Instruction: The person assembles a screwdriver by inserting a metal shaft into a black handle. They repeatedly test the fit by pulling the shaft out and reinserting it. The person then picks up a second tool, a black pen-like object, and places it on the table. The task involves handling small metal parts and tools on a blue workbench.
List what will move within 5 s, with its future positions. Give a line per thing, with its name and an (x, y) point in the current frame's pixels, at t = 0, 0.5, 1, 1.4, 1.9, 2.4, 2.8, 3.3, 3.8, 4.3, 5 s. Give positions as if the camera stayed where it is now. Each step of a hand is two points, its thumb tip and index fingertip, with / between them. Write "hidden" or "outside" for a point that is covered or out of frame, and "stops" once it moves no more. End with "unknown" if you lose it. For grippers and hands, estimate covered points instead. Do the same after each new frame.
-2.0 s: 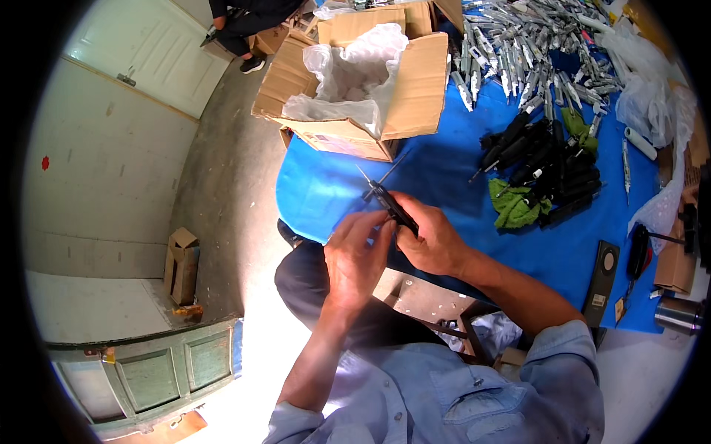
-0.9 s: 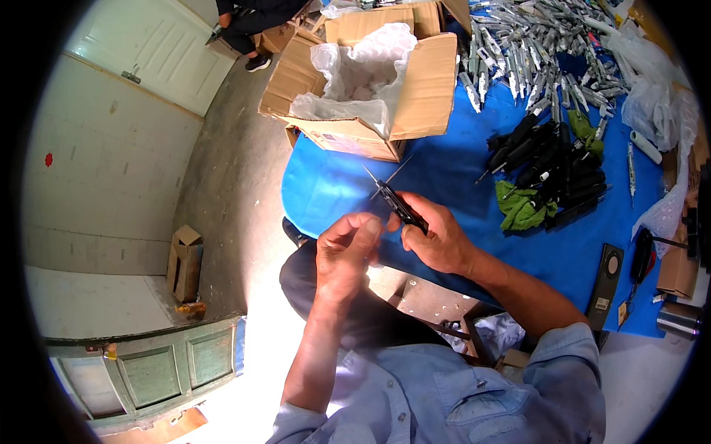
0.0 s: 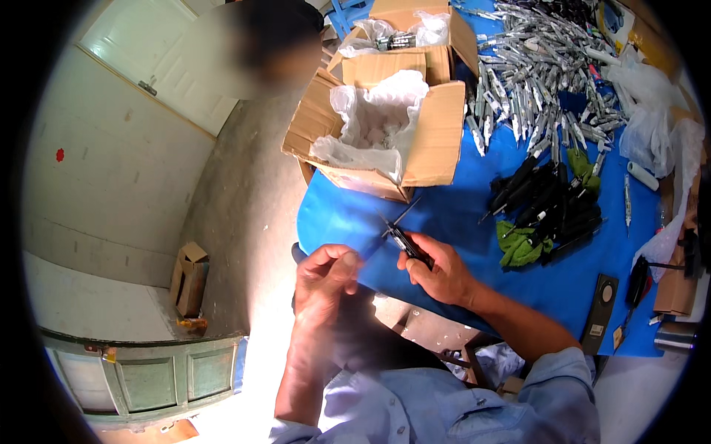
black pen-like device with metal shaft: (411, 249) (411, 247) (411, 251) (411, 250) (421, 251) (431, 250) (427, 260) (423, 261) (422, 261) (406, 251) (404, 250)
blue-handled screwdriver: (380, 238) (380, 238) (380, 238) (380, 238) (380, 238) (350, 264) (353, 295) (359, 293) (360, 291) (359, 292) (354, 293)
left hand: (350, 254)/(353, 258) (338, 125)/(337, 131) (357, 115)/(355, 114) (317, 96)/(317, 97) (370, 263)/(360, 247) (338, 291)/(333, 279) (341, 322)/(333, 304) (348, 320)/(345, 300) (347, 317)/(347, 298) (345, 318)/(353, 298) (336, 300)/(350, 299)
right hand: (409, 261)/(400, 250) (408, 258)/(400, 241) (407, 263)/(398, 244) (408, 263)/(397, 244) (421, 244)/(404, 239) (431, 229)/(406, 223) (425, 235)/(401, 233) (420, 241)/(397, 237) (415, 243)/(396, 238) (410, 255)/(394, 244) (408, 258)/(394, 238)

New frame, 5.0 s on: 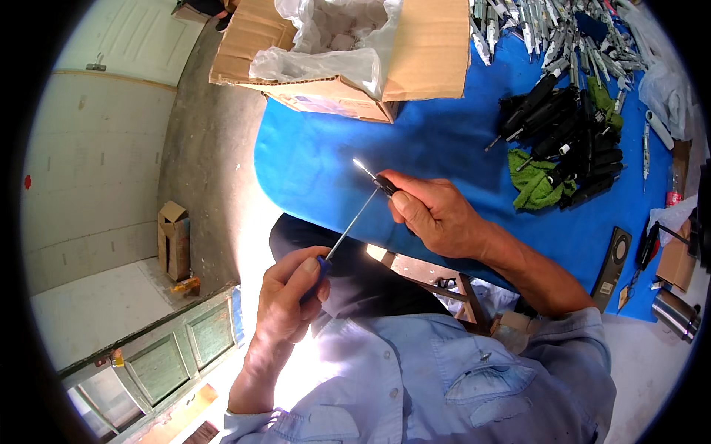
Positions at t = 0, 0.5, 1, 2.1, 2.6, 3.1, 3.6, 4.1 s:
left hand: (310, 260)/(327, 253) (319, 269)/(316, 250) (305, 247)/(324, 251) (315, 256)/(317, 247) (314, 265)/(311, 245) (316, 267)/(307, 246) (315, 267)/(313, 248) (315, 275)/(300, 253)
right hand: (396, 199)/(375, 171) (397, 194)/(376, 174) (397, 199)/(379, 173) (393, 202)/(377, 186) (396, 196)/(378, 175) (396, 196)/(379, 184) (397, 196)/(379, 183) (394, 196)/(374, 178)

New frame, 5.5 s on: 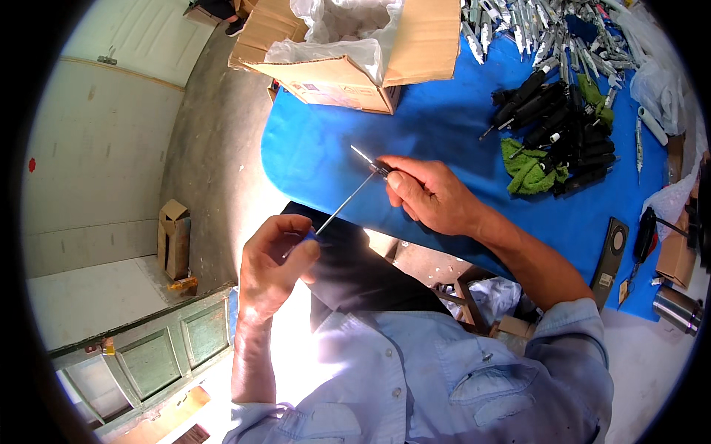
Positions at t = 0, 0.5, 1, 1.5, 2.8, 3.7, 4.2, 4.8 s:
left hand: (310, 243)/(308, 229) (304, 239)/(311, 229) (313, 248)/(306, 225) (318, 243)/(315, 227) (312, 234)/(318, 224) (324, 247)/(313, 220) (324, 243)/(318, 221) (317, 235)/(323, 224)

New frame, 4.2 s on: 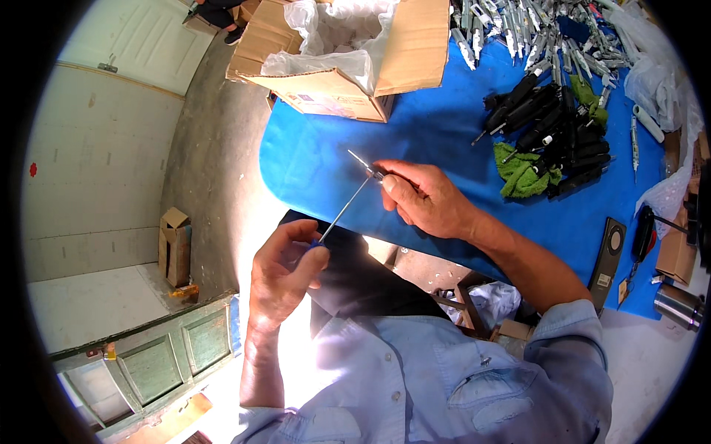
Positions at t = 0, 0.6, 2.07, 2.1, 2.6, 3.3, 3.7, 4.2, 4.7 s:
black pen-like device with metal shaft: (379, 175) (378, 175) (380, 171) (379, 172) (377, 176) (376, 175) (380, 177) (396, 175) (444, 189)
blue-handled screwdriver: (319, 242) (320, 243) (306, 235) (304, 234) (346, 187) (351, 185) (347, 194) (340, 230) (348, 263)
left hand: (321, 249)/(315, 228) (314, 241)/(320, 231) (320, 238)/(318, 232) (323, 235)/(319, 230) (364, 184)/(357, 178) (364, 178)/(359, 181) (360, 187)/(354, 191) (358, 246)/(347, 219) (361, 295)/(349, 253)
right hand: (386, 182)/(372, 174) (386, 183)/(374, 178) (387, 176)/(372, 171) (388, 175)/(372, 171) (386, 182)/(371, 176) (384, 185)/(369, 178) (389, 186)/(373, 178) (392, 176)/(378, 174) (428, 171)/(416, 164)

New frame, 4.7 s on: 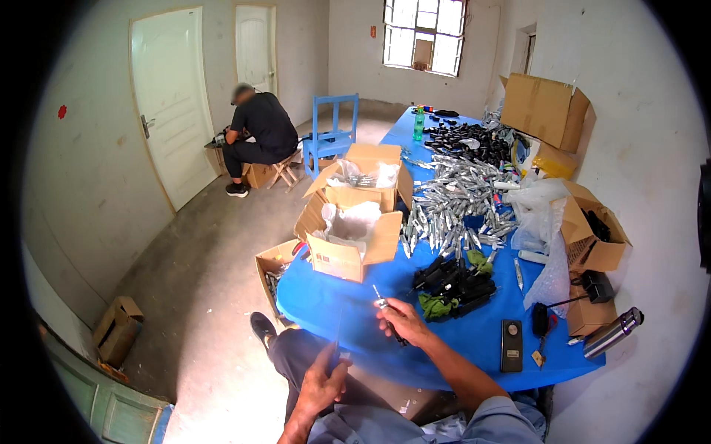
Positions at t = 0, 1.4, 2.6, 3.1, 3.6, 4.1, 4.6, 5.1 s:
black pen-like device with metal shaft: (391, 320) (388, 327) (377, 329) stops
left hand: (344, 366)/(335, 345) (340, 367)/(340, 354) (336, 371)/(337, 357) (337, 370)/(340, 357) (336, 371)/(341, 357) (335, 372)/(341, 358) (327, 372)/(338, 356) (330, 367)/(333, 354)
right hand: (382, 308)/(375, 307) (380, 328)/(381, 327) (371, 330)/(380, 330) stops

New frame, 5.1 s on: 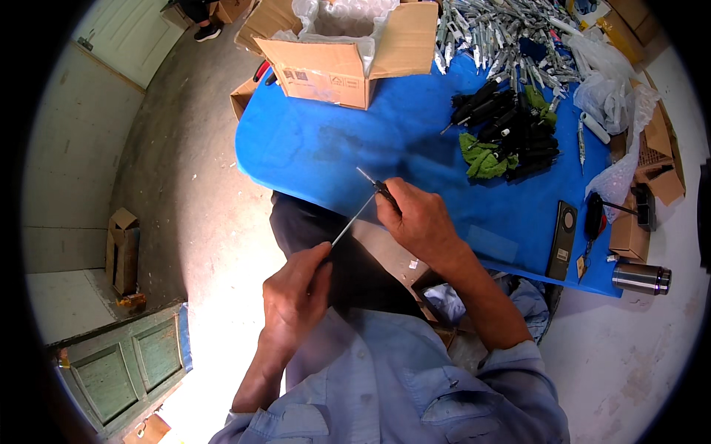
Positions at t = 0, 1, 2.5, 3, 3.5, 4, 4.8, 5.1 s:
black pen-like device with metal shaft: (388, 196) (390, 196) (391, 197) (391, 194) (407, 172) (401, 158) (430, 155) (440, 140)
blue-handled screwdriver: (331, 246) (325, 250) (328, 250) (328, 247) (345, 229) (336, 220) (339, 212) (342, 212)
left hand: (323, 267)/(325, 246) (322, 260)/(319, 249) (326, 258)/(323, 245) (318, 247)/(326, 240) (348, 236)/(345, 226) (335, 222)/(339, 216) (340, 226)/(338, 209) (341, 226)/(340, 210)
right hand: (381, 198)/(394, 198) (381, 197)/(397, 199) (383, 196)/(396, 198) (384, 196)/(398, 197) (400, 174)/(410, 171) (391, 159)/(399, 158) (400, 141)/(390, 141) (411, 126)/(405, 128)

